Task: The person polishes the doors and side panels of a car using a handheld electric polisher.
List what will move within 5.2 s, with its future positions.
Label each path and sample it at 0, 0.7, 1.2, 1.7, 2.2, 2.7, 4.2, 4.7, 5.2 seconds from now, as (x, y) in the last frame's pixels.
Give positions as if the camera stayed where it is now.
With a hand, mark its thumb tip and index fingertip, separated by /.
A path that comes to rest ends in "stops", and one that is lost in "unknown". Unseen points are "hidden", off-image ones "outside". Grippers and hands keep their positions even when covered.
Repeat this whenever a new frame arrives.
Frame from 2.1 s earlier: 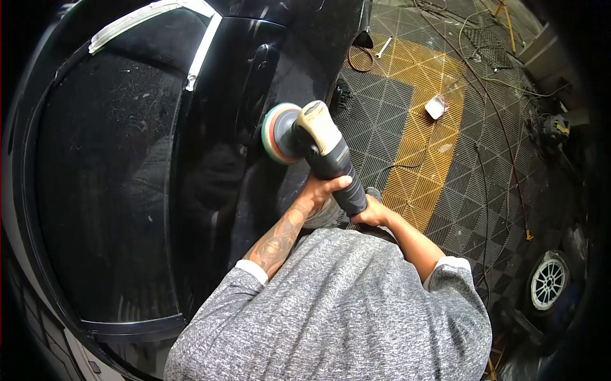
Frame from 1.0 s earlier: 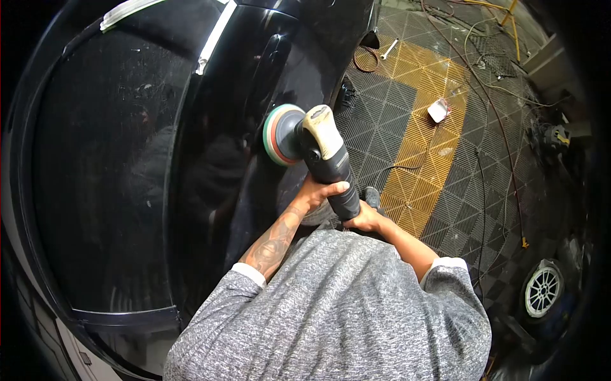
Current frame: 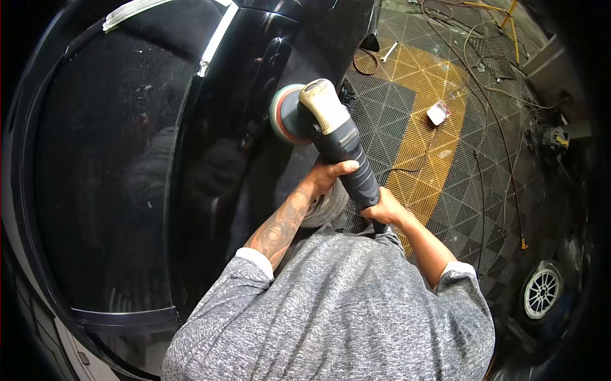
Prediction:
electric polisher with green pad: (333, 136) (327, 154) (318, 174) (327, 156) (342, 142) (338, 140) stops
left hand: (354, 165)/(358, 152) (353, 181)/(350, 164) (342, 199)/(334, 174) (346, 187)/(343, 169) (364, 171)/(369, 159) (360, 171)/(364, 155) (363, 170)/(371, 155) stops
right hand: (363, 214)/(365, 205) (356, 223)/(356, 211) (341, 232)/(336, 219) (344, 226)/(341, 215) (397, 206)/(374, 215) (366, 226)/(370, 218) (376, 226)/(381, 218) (375, 226)/(378, 217) (378, 222)/(375, 214)

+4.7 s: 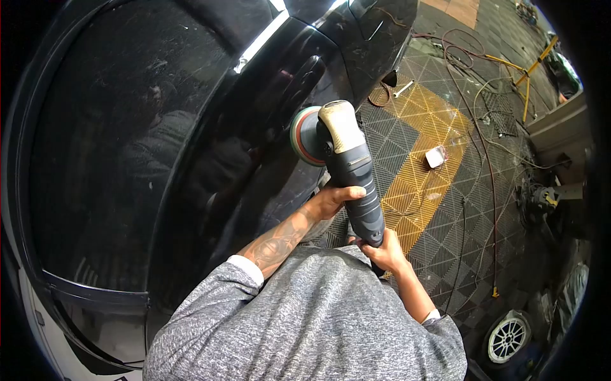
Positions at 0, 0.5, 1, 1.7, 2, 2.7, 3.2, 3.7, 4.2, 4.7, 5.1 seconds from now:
electric polisher with green pad: (347, 158) (345, 160) (339, 168) (337, 170) (333, 179) (340, 164) (346, 159) (354, 156) (343, 166) (345, 163) (341, 167)
left hand: (363, 192)/(372, 182) (363, 191)/(371, 181) (359, 198)/(360, 186) (358, 197)/(359, 184) (354, 207)/(353, 190) (362, 194)/(364, 180) (365, 193)/(374, 182) (369, 192)/(377, 180) (363, 198)/(368, 187) (363, 196)/(367, 185) (359, 201)/(364, 186)
right hand: (361, 246)/(365, 238) (364, 242)/(363, 235) (359, 241)/(358, 230) (357, 241)/(356, 230) (350, 246)/(349, 235) (363, 236)/(364, 227) (366, 241)/(369, 230) (364, 238)/(368, 229) (363, 243)/(365, 233) stops

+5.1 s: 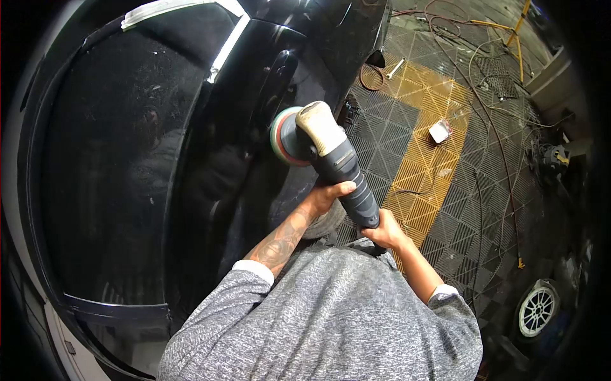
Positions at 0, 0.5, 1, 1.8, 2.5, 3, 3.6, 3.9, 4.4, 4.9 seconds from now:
electric polisher with green pad: (331, 155) (331, 152) (336, 149) (334, 148) (322, 179) (334, 158) (321, 174) (310, 180) (279, 206) (259, 236)
left hand: (351, 186)/(356, 171) (351, 183)/(360, 171) (354, 180)/(363, 170) (353, 180)/(365, 167) (343, 207)/(339, 186) (352, 191)/(352, 175) (341, 204)/(337, 184) (327, 213)/(324, 191) (296, 239)/(291, 211) (301, 246)/(298, 218)
right hand: (363, 230)/(365, 221) (365, 231)/(367, 220) (364, 231)/(366, 222) (368, 230)/(372, 221) (346, 241)/(345, 230) (347, 232)/(350, 218) (331, 240)/(332, 226) (325, 244)/(323, 228) (311, 259)/(306, 241) (310, 268)/(306, 261)

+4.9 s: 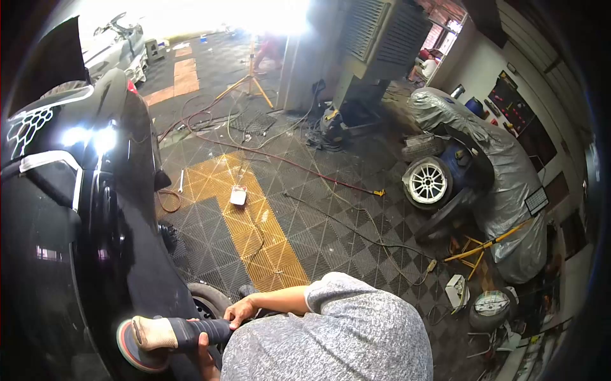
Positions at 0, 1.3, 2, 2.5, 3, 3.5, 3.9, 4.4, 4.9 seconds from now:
electric polisher with green pad: (175, 335) (170, 285) (174, 265) (179, 300) (175, 278) (171, 264) stops
left hand: (201, 309)/(183, 295) (192, 282)/(179, 277) (195, 268)/(189, 265) (204, 298)/(183, 288) (200, 280)/(187, 273) (193, 266)/(184, 260) stops
right hand: (232, 329)/(229, 333) (215, 312)/(209, 306) (219, 304)/(214, 299) (222, 319)/(213, 312) (220, 307)/(215, 302) (214, 294)/(211, 292) (209, 287)/(211, 286) (209, 288)/(209, 287) (210, 294)/(210, 291)

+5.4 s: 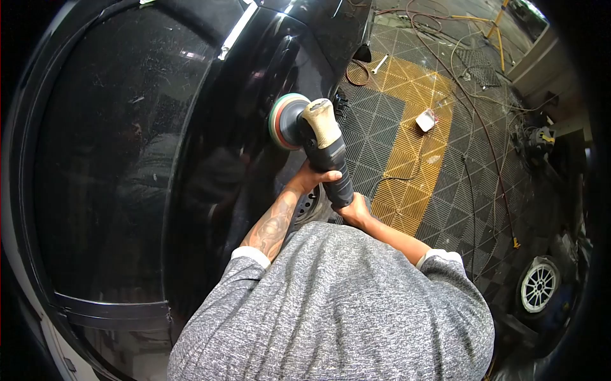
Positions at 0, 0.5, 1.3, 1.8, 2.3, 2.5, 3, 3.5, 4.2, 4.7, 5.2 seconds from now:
electric polisher with green pad: (322, 147) (319, 150) (316, 155) (315, 158) (314, 158) (312, 161) (317, 159) (295, 217) (293, 209) (287, 198) (299, 162)
left hand: (340, 177)/(339, 155) (341, 180)/(337, 161) (342, 181)/(335, 161) (344, 184)/(333, 161) (342, 183)/(329, 157) (341, 185)/(329, 158) (343, 185)/(331, 156) (317, 251)/(307, 218) (316, 245)/(307, 215) (278, 185)/(263, 158) (281, 119)/(280, 112)
right hand: (334, 205)/(337, 201) (334, 210)/(336, 202) (334, 215)/(331, 203) (335, 218)/(334, 205) (336, 215)/(334, 201) (336, 215)/(337, 200) (335, 215)/(334, 202) (319, 265)/(321, 248) (323, 255)/(326, 245) (331, 224)/(331, 218) (329, 207)/(330, 201)

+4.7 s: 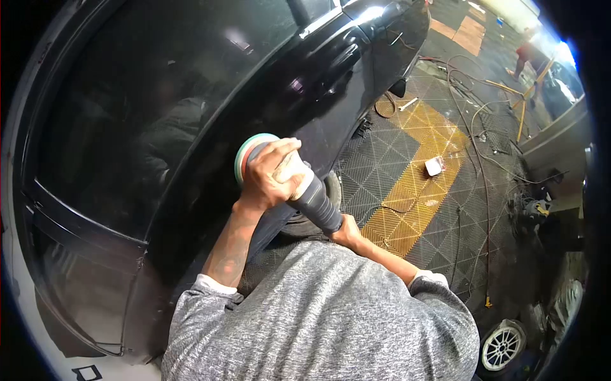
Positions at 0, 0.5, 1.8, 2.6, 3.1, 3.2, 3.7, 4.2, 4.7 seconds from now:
electric polisher with green pad: (298, 189) (318, 162) (236, 237) (279, 226) (297, 203) (305, 187) (308, 180) (255, 238) (260, 249)
left hand: (301, 170)/(297, 145) (320, 120)/(321, 114) (194, 249)/(184, 234) (214, 234)/(211, 208) (238, 173)/(239, 149) (250, 132)/(255, 110) (271, 121)/(261, 114) (175, 231)/(173, 218) (183, 262)/(176, 240)
right hand: (325, 227)/(326, 223) (328, 211)/(330, 207) (305, 258)/(289, 226) (313, 239)/(301, 204) (329, 229)/(317, 198) (334, 221)/(325, 193) (341, 201)/(323, 205) (295, 258)/(277, 226) (301, 260)/(279, 230)

